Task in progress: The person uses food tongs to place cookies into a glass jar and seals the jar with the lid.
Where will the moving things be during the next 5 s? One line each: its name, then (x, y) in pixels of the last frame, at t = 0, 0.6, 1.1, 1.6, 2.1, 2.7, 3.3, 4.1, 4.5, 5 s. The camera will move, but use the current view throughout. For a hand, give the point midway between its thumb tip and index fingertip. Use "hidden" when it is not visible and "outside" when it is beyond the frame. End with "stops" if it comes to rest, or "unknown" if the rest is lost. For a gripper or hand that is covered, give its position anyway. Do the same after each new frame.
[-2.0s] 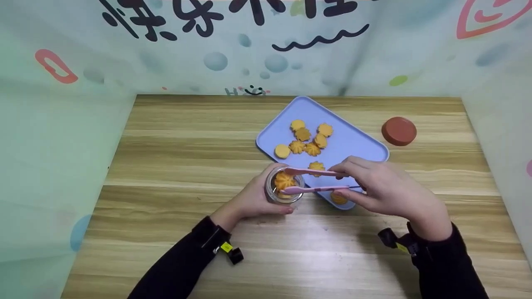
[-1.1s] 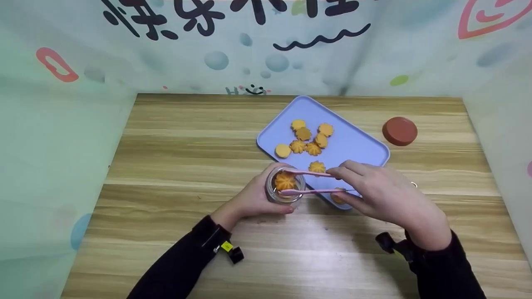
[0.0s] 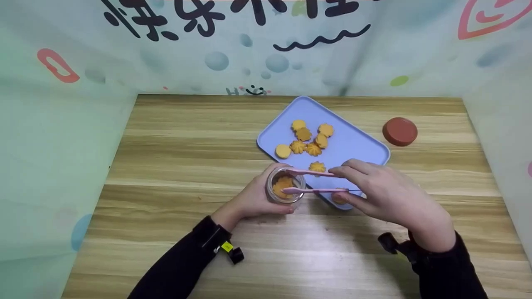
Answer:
pink food tongs: (322, 182) (345, 144) (345, 145) (341, 147) (340, 146) (344, 146) (345, 144) (340, 144) (334, 159) (327, 179)
golden flower-shaped cookie: (321, 141) (321, 141) (321, 141) (321, 141) (320, 139) (321, 137) (323, 137) (313, 134) (296, 150) (284, 178)
right hand: (332, 179) (355, 145) (355, 146) (353, 149) (351, 150) (355, 149) (356, 148) (350, 148) (345, 162) (339, 180)

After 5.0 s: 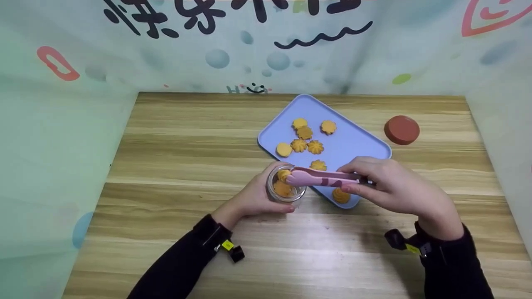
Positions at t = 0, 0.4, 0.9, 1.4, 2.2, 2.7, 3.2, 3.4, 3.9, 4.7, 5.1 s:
pink food tongs: (327, 178) (324, 184) (323, 187) (323, 184) (348, 134) (356, 132) (354, 132) (352, 133) stops
right hand: (340, 179) (338, 183) (336, 187) (336, 183) (356, 138) (363, 136) (360, 136) (358, 136) (353, 141) (354, 142) (357, 137)

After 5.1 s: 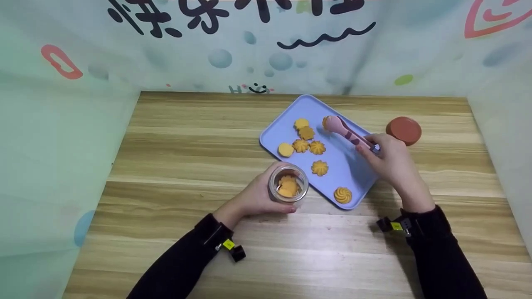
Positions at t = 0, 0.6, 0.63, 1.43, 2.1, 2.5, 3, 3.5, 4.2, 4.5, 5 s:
pink food tongs: (351, 135) (351, 132) (349, 133) (328, 179) (325, 187) (323, 176) (332, 139) (334, 134) (330, 136) stops
golden flower-shaped cookie: (328, 123) (323, 118) (320, 119) (288, 178) (286, 184) (293, 183) stops
right hand: (359, 138) (359, 138) (359, 139) (341, 180) (336, 187) (337, 177) (343, 142) (342, 136) (338, 138) stops

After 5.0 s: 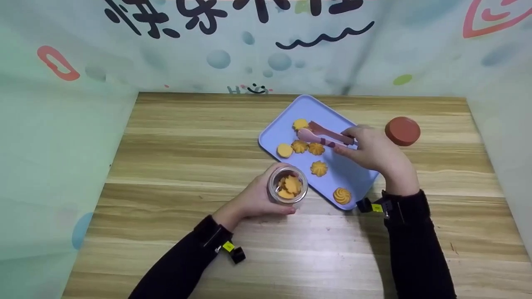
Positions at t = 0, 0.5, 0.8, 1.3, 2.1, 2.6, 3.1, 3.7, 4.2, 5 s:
pink food tongs: (329, 137) (327, 138) (328, 139) (335, 137) (335, 142) (327, 169) (321, 177) (321, 175) (320, 176) (376, 156)
darker brown cookie: (303, 134) (304, 133) (304, 134) (310, 132) (302, 136) (286, 170) (285, 180) hidden hidden hidden
right hand: (336, 139) (334, 141) (336, 141) (343, 139) (348, 145) (341, 169) (334, 175) (333, 174) (334, 175) (384, 160)

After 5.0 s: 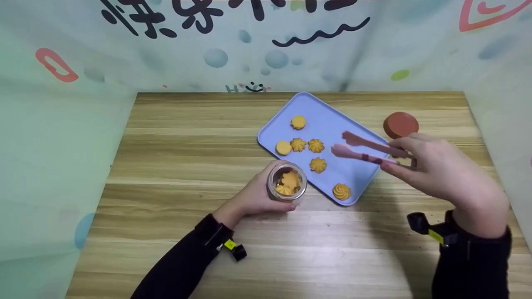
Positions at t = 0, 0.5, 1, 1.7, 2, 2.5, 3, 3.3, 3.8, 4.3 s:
pink food tongs: (373, 151) (374, 182) (373, 190) (359, 163) (357, 162) (355, 163) (358, 162) (361, 155) (336, 161) (322, 176)
golden swirl cookie: (342, 192) (342, 192) (341, 190) (333, 158) (332, 158) (331, 159) (334, 157) (333, 148) (302, 150) (287, 171)
right hand: (382, 155) (382, 183) (381, 190) (368, 163) (366, 162) (367, 165) (371, 164) (374, 158) (350, 161) (332, 174)

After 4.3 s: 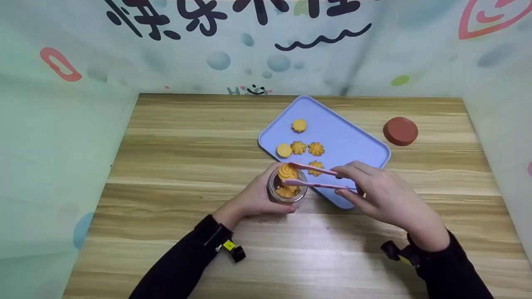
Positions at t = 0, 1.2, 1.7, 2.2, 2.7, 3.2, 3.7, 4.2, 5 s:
pink food tongs: (322, 179) (319, 182) (327, 161) (347, 162) (345, 171) (342, 170) (340, 169) (339, 169) (344, 165)
golden swirl cookie: (288, 174) (285, 187) stops
right hand: (333, 177) (329, 180) (339, 163) (356, 163) (354, 171) (351, 170) (349, 170) (349, 168) (356, 166)

